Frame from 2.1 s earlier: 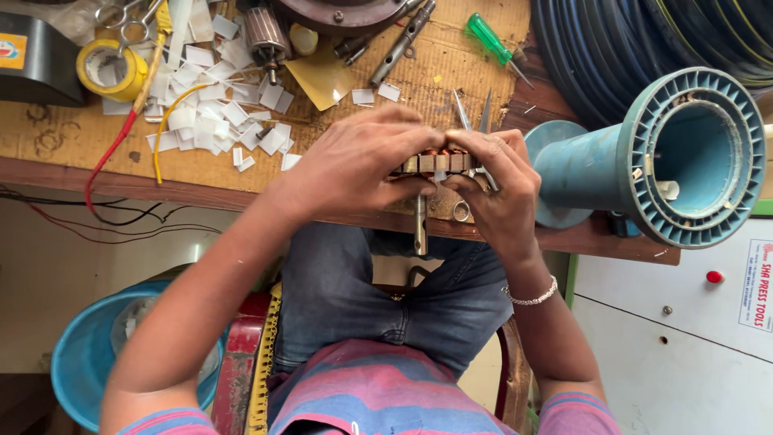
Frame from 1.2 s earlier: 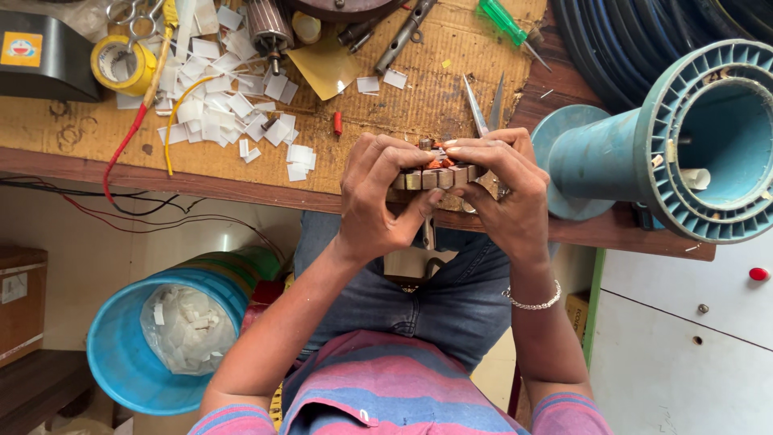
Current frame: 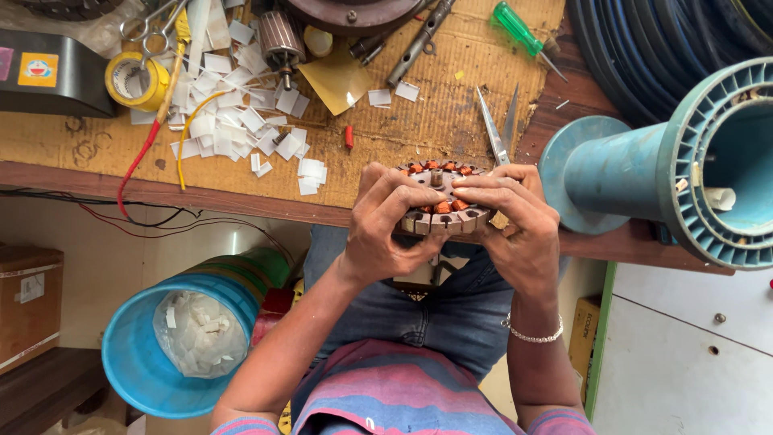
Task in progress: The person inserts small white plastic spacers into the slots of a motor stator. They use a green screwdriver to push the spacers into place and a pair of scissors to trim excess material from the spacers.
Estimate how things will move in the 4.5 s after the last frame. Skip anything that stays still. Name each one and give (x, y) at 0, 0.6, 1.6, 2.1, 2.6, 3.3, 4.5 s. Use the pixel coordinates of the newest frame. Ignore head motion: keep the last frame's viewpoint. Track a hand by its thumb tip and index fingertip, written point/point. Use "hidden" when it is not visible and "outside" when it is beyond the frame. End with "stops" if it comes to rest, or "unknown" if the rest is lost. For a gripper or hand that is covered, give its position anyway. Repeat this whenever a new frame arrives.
round motor stator with copper coils and shaft: (440, 201) (441, 196) (447, 193) (442, 205) (470, 156) (448, 154) (453, 148)
green-handled screwdriver: (527, 37) (527, 37) (527, 37) (527, 37) (527, 37) (527, 37) (558, 45)
left hand: (447, 227)/(437, 198) (441, 224)/(435, 199) (443, 221)/(450, 184) (435, 237)/(445, 207) (469, 180)/(467, 137) (455, 171)/(444, 143) (450, 181)/(445, 145)
right hand: (470, 221)/(462, 189) (447, 223)/(461, 190) (455, 205)/(457, 170) (448, 222)/(465, 206) (469, 164)/(491, 138) (466, 167)/(476, 154) (536, 78)/(570, 32)

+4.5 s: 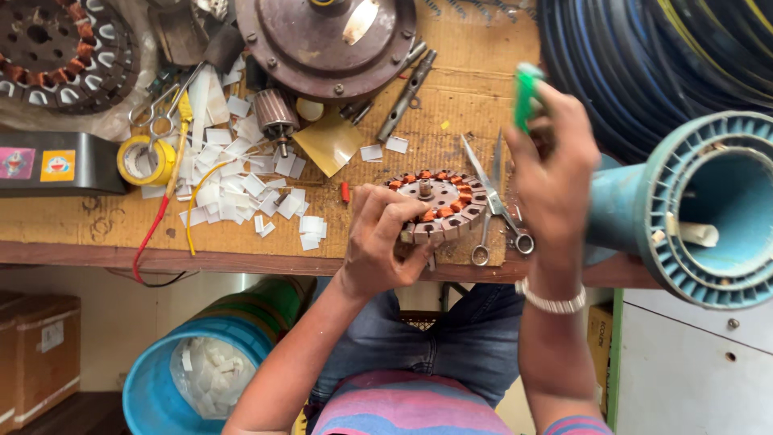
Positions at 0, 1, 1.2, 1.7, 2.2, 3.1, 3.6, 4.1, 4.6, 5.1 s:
round motor stator with copper coils and shaft: (432, 205) (436, 203) (434, 205) (431, 206) (440, 208) (450, 216) (470, 220) (471, 220) (475, 210) (463, 210)
green-handled screwdriver: (525, 99) (548, 245) (529, 247) (496, 244) (554, 285) (527, 282) (549, 265) (538, 263) (534, 276) (516, 279)
left hand: (433, 235)/(423, 206) (435, 234)/(440, 214) (432, 236)/(442, 205) (429, 240)/(445, 208) (433, 229)/(444, 206) (441, 225)/(459, 207) (466, 223)/(483, 203) (444, 225)/(494, 202) (452, 223)/(487, 201) (452, 215)/(483, 200)
right hand: (507, 131)/(535, 88) (522, 249)/(624, 214) (502, 250)/(569, 220) (462, 240)/(501, 213) (529, 286)/(586, 279) (500, 279)/(537, 272) (528, 275)/(559, 261) (517, 274)/(547, 259) (509, 280)/(535, 269) (489, 286)/(515, 272)

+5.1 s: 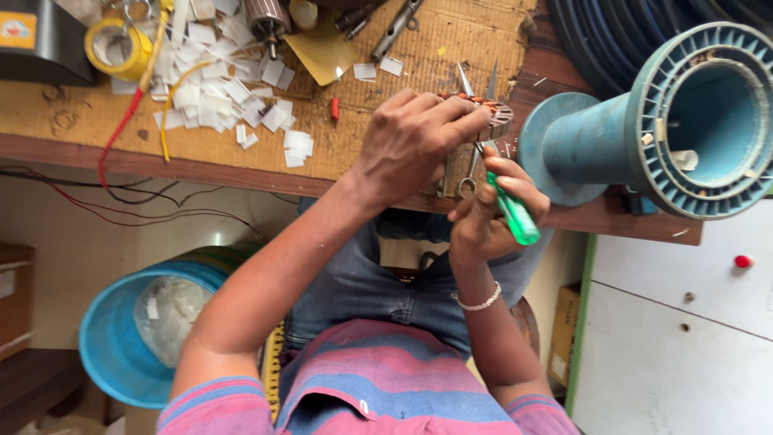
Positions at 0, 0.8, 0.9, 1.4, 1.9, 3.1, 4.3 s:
round motor stator with copper coils and shaft: (465, 114) (440, 114) (440, 117) (444, 120) (450, 122) (430, 108) (430, 108)
green-handled screwdriver: (508, 205) (492, 57) stops
steel scissors: (482, 129) (482, 129) (482, 129) (482, 129) (482, 129) (478, 129) (546, 252)
left hand: (451, 131)/(483, 109) (431, 147)/(459, 78) (429, 150)/(451, 83) (425, 140)/(444, 90) (425, 140)/(444, 110) (402, 137)/(387, 55) (339, 209)/(334, 194)
right hand: (487, 189)/(510, 181) (490, 110)/(503, 77) (472, 137)/(482, 97) (455, 141)/(461, 91) (455, 142)/(461, 89) (483, 157)/(499, 142) (486, 269)/(493, 236)

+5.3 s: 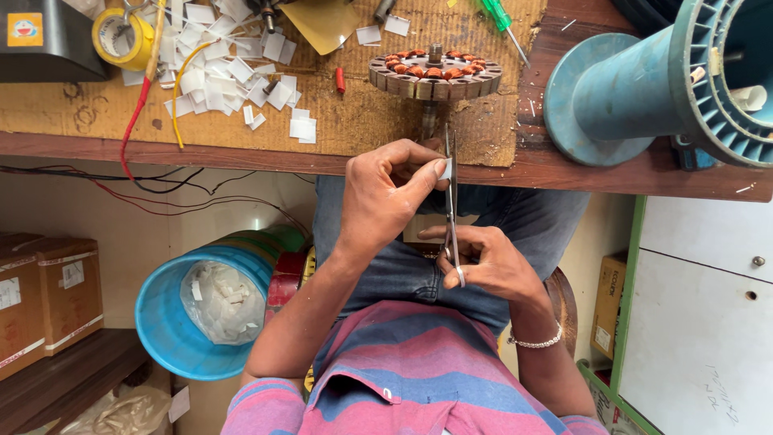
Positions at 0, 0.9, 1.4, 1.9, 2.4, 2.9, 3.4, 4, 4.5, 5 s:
steel scissors: (451, 205) (543, 93) (531, 81) stops
left hand: (439, 164)/(441, 162) (429, 174)/(439, 164) (430, 179)/(434, 172) (434, 184)/(436, 179) (430, 176)/(428, 168) (444, 177)/(444, 162) (436, 174)/(443, 160) (422, 201)/(423, 194) (412, 187)/(408, 181) (410, 197)/(407, 185)
right hand: (443, 286)/(424, 238) (546, 158)/(575, 144) (454, 187)/(454, 161) (445, 184)/(450, 179) (440, 174)/(444, 163) (447, 180)/(463, 169) (452, 166)/(458, 159) (429, 200)/(437, 193) (419, 181)/(421, 172) (415, 197)/(418, 183)

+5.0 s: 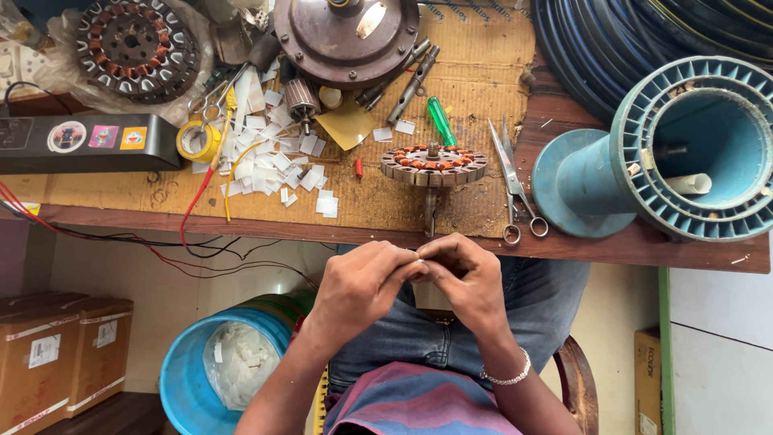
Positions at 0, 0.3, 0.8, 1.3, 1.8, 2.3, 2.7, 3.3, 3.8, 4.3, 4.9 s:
round motor stator with copper coils and shaft: (432, 164) (432, 164) (432, 164) (440, 168) (430, 168) (441, 167) (432, 168) (437, 172) (443, 170) (440, 175) (452, 180)
small white plastic spacer: hidden (425, 296) (457, 266) (487, 239) (461, 204) (457, 194) (455, 209) (477, 178) (462, 184) (460, 186) (464, 192)
left hand: (416, 268)/(413, 258) (420, 311)/(419, 288) (402, 298)/(395, 296) (424, 210)/(436, 171) (428, 183)/(425, 148) (437, 184)/(444, 144) (436, 189)/(445, 152) (448, 182)/(455, 151) (447, 184)/(456, 153) (453, 191)/(467, 155) (452, 198)/(459, 168)
right hand: (423, 267)/(425, 254) (435, 287)/(438, 282) (413, 291)/(410, 290) (494, 240)/(497, 229) (464, 197)/(473, 199) (455, 192)/(467, 189) (459, 202)/(469, 202) (480, 171)/(494, 173) (470, 180)/(470, 182) (467, 188)/(474, 179) (471, 192)/(478, 187)

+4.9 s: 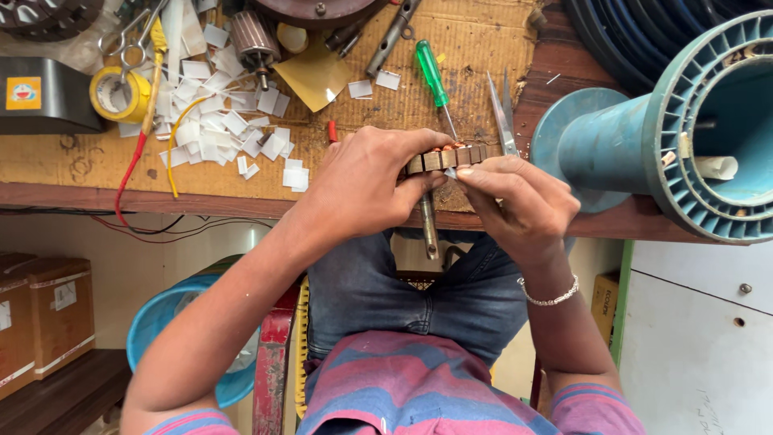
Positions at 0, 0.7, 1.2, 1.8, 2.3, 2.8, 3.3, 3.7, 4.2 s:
round motor stator with copper coils and shaft: (437, 160) (452, 155) (446, 141) (418, 160) (434, 159) (438, 155) (443, 150) stops
small white plastic spacer: (451, 173) (461, 167) (449, 171) (432, 177) (435, 174) hidden hidden hidden hidden
left hand: (436, 179)/(445, 142) (452, 172)/(438, 147) (446, 166)/(425, 148) (426, 186)/(430, 147) (424, 175)/(439, 130) (446, 191)/(428, 138) (451, 181)/(432, 142) (452, 175)/(432, 141) (436, 186)/(433, 142)
right hand: (458, 172)/(467, 170) (474, 172)/(469, 165) (465, 163)/(451, 155) (440, 176)/(452, 162) (435, 173)/(451, 126) (445, 182)/(457, 135) (453, 175)/(463, 138) (449, 171)/(460, 136) (457, 175)/(462, 144)

